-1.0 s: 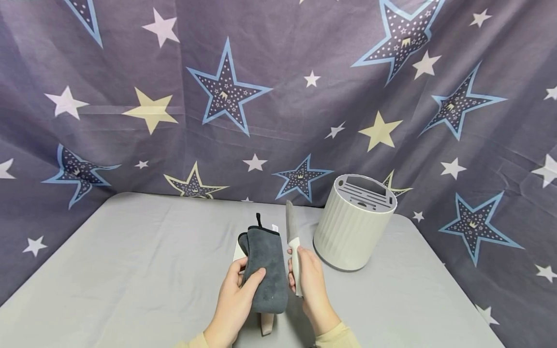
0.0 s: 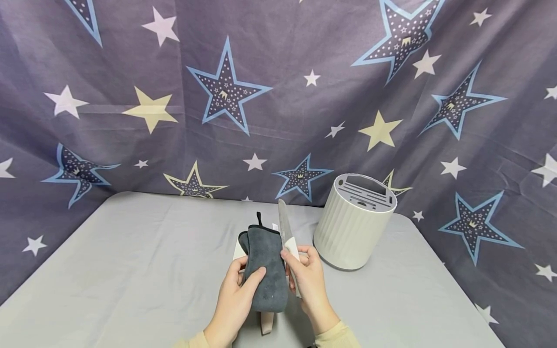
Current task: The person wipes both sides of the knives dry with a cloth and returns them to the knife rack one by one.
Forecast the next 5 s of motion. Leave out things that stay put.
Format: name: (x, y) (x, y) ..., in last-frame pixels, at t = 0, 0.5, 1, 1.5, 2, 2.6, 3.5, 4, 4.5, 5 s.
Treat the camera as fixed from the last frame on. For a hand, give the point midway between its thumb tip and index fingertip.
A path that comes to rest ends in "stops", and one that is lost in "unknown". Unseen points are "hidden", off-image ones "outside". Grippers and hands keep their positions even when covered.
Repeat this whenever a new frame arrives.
dark gray cloth: (266, 268) (266, 268) (267, 268) (267, 268) (267, 267) (269, 264) (276, 260) (280, 268) (286, 276) (288, 275)
small gray knife with whitish handle: (290, 245) (290, 245) (290, 245) (289, 247) (291, 247) (288, 249) (294, 249) (298, 247) (305, 243) (307, 243)
left hand: (253, 259) (253, 259) (253, 259) (252, 259) (254, 258) (265, 260) (273, 266) (273, 274) (279, 282) (281, 279)
right hand: (281, 249) (281, 252) (279, 253) (278, 253) (280, 248) (278, 249) (283, 249) (286, 246) (293, 242) (294, 241)

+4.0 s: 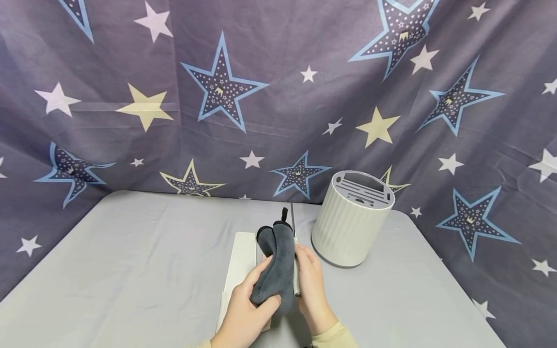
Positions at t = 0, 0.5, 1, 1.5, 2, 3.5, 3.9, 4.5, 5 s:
dark gray cloth: (278, 267) (284, 274) (285, 274) (276, 262) (269, 256) (281, 272) (273, 264) stops
small gray knife with whitish handle: (296, 246) (303, 241) (305, 241) (294, 245) (288, 247) (299, 242) (293, 244) (303, 234) (303, 229)
left hand: (271, 272) (276, 280) (278, 278) (268, 268) (260, 261) (269, 275) (261, 266) (258, 265) (255, 264)
right hand: (284, 244) (291, 241) (292, 239) (282, 246) (276, 250) (287, 241) (282, 245) (294, 237) (295, 240)

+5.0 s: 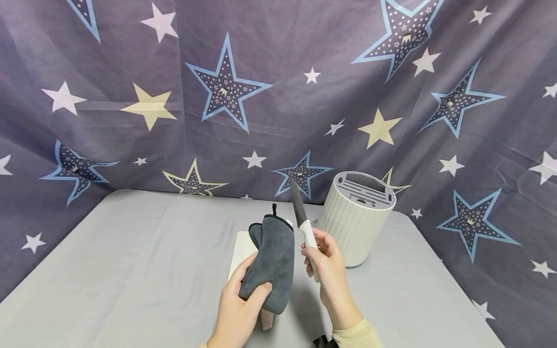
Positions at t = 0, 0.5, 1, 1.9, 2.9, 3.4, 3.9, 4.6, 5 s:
dark gray cloth: (272, 263) (273, 264) (273, 265) (272, 265) (268, 267) (265, 266) (260, 264) (251, 259) (248, 264)
small gray knife with whitish handle: (305, 228) (310, 220) (318, 213) (349, 194) (382, 165) (378, 165) (369, 172) (365, 176) (366, 177)
left hand: (258, 263) (259, 264) (259, 264) (258, 266) (254, 266) (250, 265) (242, 258) (235, 257) (235, 262)
right hand: (298, 239) (308, 228) (318, 224) (358, 192) (385, 151) (380, 148) (368, 157) (360, 170) (360, 171)

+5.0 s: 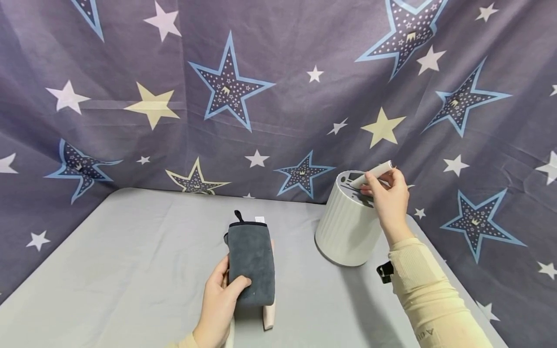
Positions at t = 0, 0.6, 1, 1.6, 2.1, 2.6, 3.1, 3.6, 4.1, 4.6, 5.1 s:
dark gray cloth: (251, 263) (245, 266) (242, 267) (237, 262) (234, 261) (234, 264) (236, 266) (238, 269) stops
small pale pink knife: (270, 311) (270, 311) (270, 311) (270, 311) (270, 311) (270, 311) (270, 282) (270, 283) (273, 281) (283, 270) (292, 251)
left hand: (238, 261) (237, 265) (235, 268) (228, 261) (225, 253) (226, 256) (229, 260) (231, 262) stops
right hand: (363, 171) (383, 164) (354, 182) (300, 225) (274, 252) (265, 276) (264, 286) (264, 288) (268, 287) (275, 276) (284, 257)

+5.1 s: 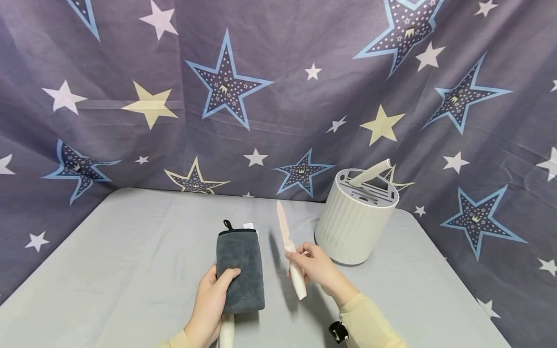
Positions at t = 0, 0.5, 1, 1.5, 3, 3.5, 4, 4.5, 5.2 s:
dark gray cloth: (240, 271) (245, 274) (253, 279) (254, 282) (236, 267) (240, 270) (248, 276) (250, 278) (239, 268)
small pale pink knife: (290, 250) (283, 251) (273, 259) (270, 263) (280, 271) (279, 269) (276, 266) (273, 264) (279, 269)
left hand: (233, 262) (239, 265) (247, 270) (248, 271) (226, 258) (232, 261) (241, 267) (243, 268) (232, 259)
right hand: (283, 256) (275, 259) (269, 267) (267, 270) (281, 279) (279, 277) (277, 275) (275, 273) (280, 276)

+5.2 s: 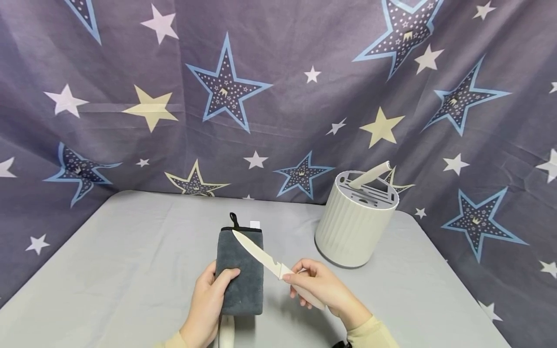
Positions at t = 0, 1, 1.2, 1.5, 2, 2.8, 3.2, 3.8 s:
dark gray cloth: (239, 271) (243, 271) (245, 274) (247, 277) (251, 279) (241, 273) (236, 270) (216, 247)
left hand: (232, 261) (235, 262) (238, 264) (241, 267) (245, 270) (233, 264) (228, 262) (207, 240)

